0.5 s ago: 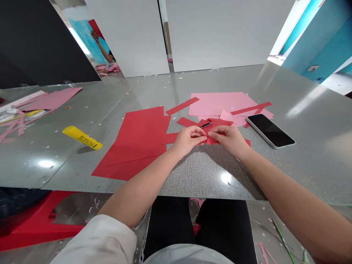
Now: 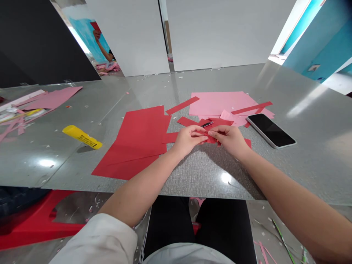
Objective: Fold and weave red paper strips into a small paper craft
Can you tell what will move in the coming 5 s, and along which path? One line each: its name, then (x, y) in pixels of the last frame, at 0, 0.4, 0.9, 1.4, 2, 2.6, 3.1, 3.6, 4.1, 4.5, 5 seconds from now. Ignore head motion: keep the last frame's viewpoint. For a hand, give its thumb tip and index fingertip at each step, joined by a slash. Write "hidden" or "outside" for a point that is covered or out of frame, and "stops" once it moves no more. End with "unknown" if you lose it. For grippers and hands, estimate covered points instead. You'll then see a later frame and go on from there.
small folded red paper strip: (208, 135) (208, 134) (207, 136) (206, 136) (207, 137) (207, 134) (207, 134) (206, 135) (208, 132) (203, 127) (205, 131)
left hand: (208, 138)/(206, 133) (207, 134)/(206, 129) (206, 133)/(206, 134) (205, 133)/(205, 134) (207, 135)/(207, 136) (207, 137)/(206, 126) (204, 137)/(208, 129) (205, 135)/(205, 136) (200, 132)/(200, 133) (203, 131)/(201, 123) (208, 135)/(207, 132)
right hand: (209, 132)/(207, 136) (209, 132)/(207, 135) (208, 135)/(206, 136) (207, 139)/(209, 142) (207, 138)/(210, 143) (209, 135)/(208, 137) (210, 132)/(211, 136) (209, 132)/(210, 136) (215, 127)/(215, 130) (208, 135)/(208, 131) (210, 132)/(208, 130)

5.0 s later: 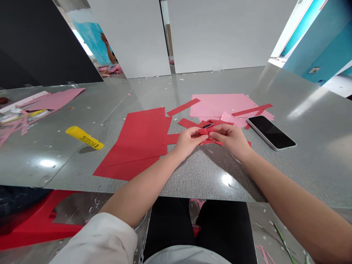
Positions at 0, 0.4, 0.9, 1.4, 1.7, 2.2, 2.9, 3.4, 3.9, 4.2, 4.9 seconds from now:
left hand: (209, 137)/(207, 134) (210, 137)/(210, 136) (208, 138)/(207, 124) (208, 136)/(210, 131) (209, 135)/(210, 136) (206, 134)/(209, 137) (206, 132)/(208, 139) (205, 133)/(206, 138) (208, 134)/(208, 136) stops
right hand: (210, 134)/(209, 132) (211, 133)/(212, 132) (217, 126)/(212, 130) (210, 135)/(208, 134) (213, 134)/(210, 133) (212, 136)/(207, 135) (209, 134)/(210, 138) (208, 135)/(209, 139) (209, 134)/(210, 137) (211, 134)/(210, 136) (212, 133)/(210, 133)

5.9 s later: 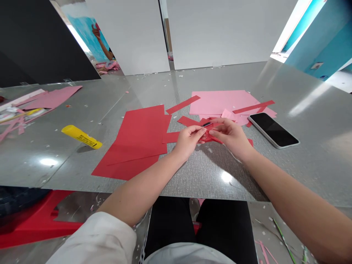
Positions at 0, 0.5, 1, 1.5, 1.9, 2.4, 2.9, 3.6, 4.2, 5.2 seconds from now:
left hand: (206, 129)/(207, 132) (208, 132)/(209, 134) (207, 131)/(206, 131) (207, 132)/(207, 130) (210, 135)/(211, 133) (208, 132)/(209, 133) (210, 135)/(210, 137) (212, 137)/(212, 136) (206, 132)/(211, 133) (208, 132)/(208, 133)
right hand: (211, 132)/(210, 122) (209, 134)/(212, 126) (211, 131)/(213, 124) (213, 129)/(212, 130) (213, 132)/(208, 133) (216, 133)/(207, 132) (211, 133)/(210, 135) (212, 132)/(213, 136) (216, 138)/(211, 137) (213, 130)/(210, 135)

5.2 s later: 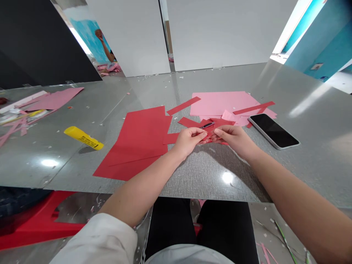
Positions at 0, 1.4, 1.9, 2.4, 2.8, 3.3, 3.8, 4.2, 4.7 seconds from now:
left hand: (208, 133)/(208, 134) (210, 138)/(211, 138) (210, 137)/(211, 139) (208, 136)/(210, 135) (206, 137)/(207, 134) (207, 135)/(208, 126) (208, 135)/(208, 134) stops
right hand: (214, 131)/(211, 136) (213, 135)/(213, 141) (211, 135)/(211, 139) (210, 135)/(210, 136) (210, 135)/(208, 135) (212, 133)/(207, 130) (213, 132)/(210, 132) stops

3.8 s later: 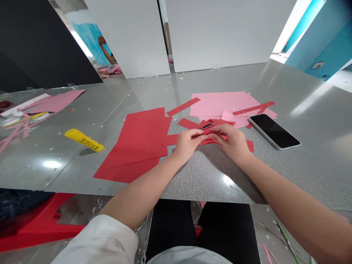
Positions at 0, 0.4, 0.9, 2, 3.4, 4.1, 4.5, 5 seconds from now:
left hand: (207, 136)/(207, 135) (208, 136)/(207, 135) (206, 136)/(208, 135) (206, 137)/(208, 128) (207, 136)/(208, 139) (201, 133)/(203, 135) stops
right hand: (212, 134)/(209, 133) (214, 133)/(210, 134) (212, 135)/(208, 135) (210, 135)/(208, 134) (211, 139)/(211, 143) (259, 127)/(280, 114) (285, 138)/(284, 136) (283, 141)/(284, 136)

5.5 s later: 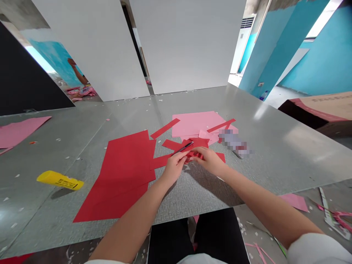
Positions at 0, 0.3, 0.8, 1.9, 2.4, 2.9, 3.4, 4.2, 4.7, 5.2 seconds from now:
small folded red paper strip: (190, 155) (188, 156) (207, 146) (198, 136) stops
black pen: (185, 147) (185, 147) (185, 147) (177, 143) (179, 145) hidden hidden (163, 154) stops
small red paper piece: hidden hidden hidden (197, 147) (197, 147) (197, 147) (197, 147) (192, 146) stops
left hand: (186, 156)/(190, 152) (187, 157)/(187, 156) (188, 152)/(188, 144) (176, 146)/(175, 143) (192, 160)/(190, 153) (181, 146)/(182, 148) (187, 149)/(185, 144) (187, 147)/(187, 146) (184, 147)/(188, 145) (191, 147)/(190, 146)
right hand: (191, 157)/(189, 153) (191, 154)/(191, 158) (205, 145)/(203, 146) (202, 150)/(203, 143) (203, 151)/(203, 143) (203, 150)/(201, 143) (203, 150)/(202, 151) (197, 145)/(199, 144) (194, 150)/(191, 144) (194, 148)/(193, 146)

